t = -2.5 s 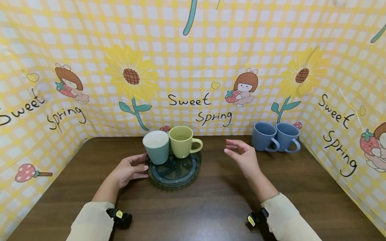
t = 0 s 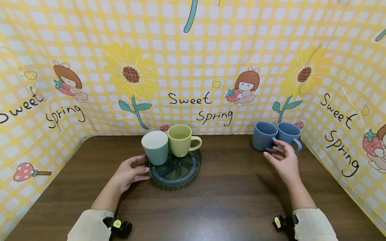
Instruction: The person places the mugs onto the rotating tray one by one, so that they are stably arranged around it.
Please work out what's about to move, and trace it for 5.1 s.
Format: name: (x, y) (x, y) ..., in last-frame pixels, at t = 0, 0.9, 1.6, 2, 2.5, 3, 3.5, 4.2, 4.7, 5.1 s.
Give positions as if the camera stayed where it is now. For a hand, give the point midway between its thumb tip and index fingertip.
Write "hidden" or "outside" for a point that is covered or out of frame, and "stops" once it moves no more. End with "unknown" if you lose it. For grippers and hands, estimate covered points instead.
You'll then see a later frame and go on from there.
blue mug: (265, 136) (265, 136) (265, 136) (265, 136) (265, 136) (264, 136) (260, 136) (255, 137) (251, 138) (247, 138)
teal mug with white inside: (156, 148) (156, 148) (154, 149) (154, 150) (154, 152) (154, 154) (154, 156) stops
yellow-green mug: (180, 141) (180, 140) (179, 140) (177, 140) (176, 140) (172, 139) (170, 139) stops
right hand: (262, 146) (268, 144) (268, 143) (268, 144) (267, 143) (267, 144) (264, 144) (260, 145) (257, 145) (253, 146)

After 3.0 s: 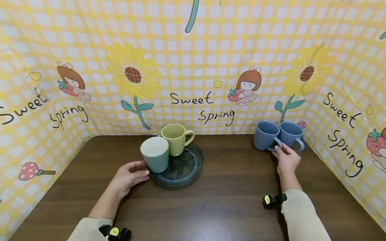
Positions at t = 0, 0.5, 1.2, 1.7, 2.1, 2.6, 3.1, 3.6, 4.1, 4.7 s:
blue mug: (266, 136) (262, 136) (257, 137) (253, 138) (248, 138) (244, 138) (240, 138) (235, 139) (229, 139) (219, 138)
teal mug with white inside: (156, 154) (156, 156) (155, 157) (156, 158) (156, 158) (157, 160) (157, 160) stops
yellow-green mug: (174, 139) (172, 139) (171, 139) (170, 139) (169, 139) (168, 139) (167, 139) (166, 138) stops
right hand: (269, 144) (266, 144) (262, 145) (259, 145) (255, 145) (252, 145) (249, 147) (245, 148) (240, 147) (230, 144)

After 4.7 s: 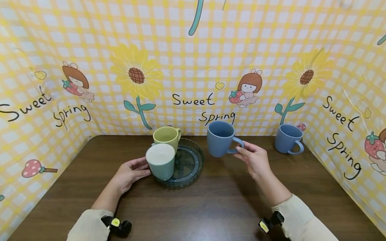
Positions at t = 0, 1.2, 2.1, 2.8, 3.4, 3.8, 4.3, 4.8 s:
blue mug: (220, 139) (207, 139) (200, 139) (193, 139) (190, 140) (188, 141) stops
right hand: (231, 145) (218, 144) (211, 143) (203, 143) (199, 144) (197, 145) stops

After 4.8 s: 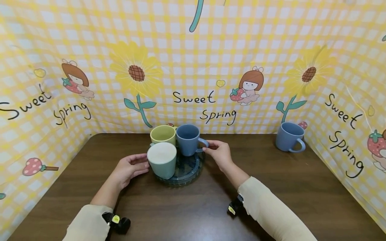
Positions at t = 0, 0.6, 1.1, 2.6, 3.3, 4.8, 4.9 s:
right hand: (197, 145) (203, 144) (210, 144) (240, 143) (256, 142) (287, 143) (289, 143)

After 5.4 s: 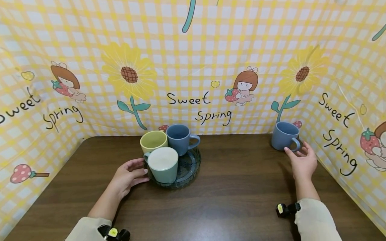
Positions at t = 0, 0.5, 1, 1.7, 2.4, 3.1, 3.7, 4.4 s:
blue mug: (285, 136) (285, 136) (285, 136) (285, 136) (278, 137) (271, 136) (265, 136) (257, 136)
right hand: (287, 143) (286, 144) (285, 145) (286, 144) (282, 145) (275, 145) (270, 145) (265, 145)

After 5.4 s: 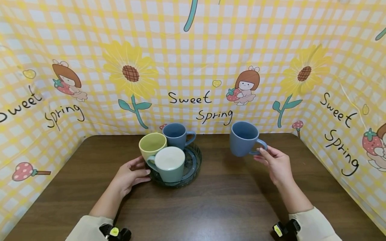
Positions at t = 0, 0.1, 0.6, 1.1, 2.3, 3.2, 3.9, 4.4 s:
blue mug: (244, 139) (242, 139) (233, 140) (226, 140) (212, 144) (198, 142) (191, 141) hidden
right hand: (252, 147) (251, 147) (244, 147) (237, 148) (223, 150) (207, 148) (200, 148) unknown

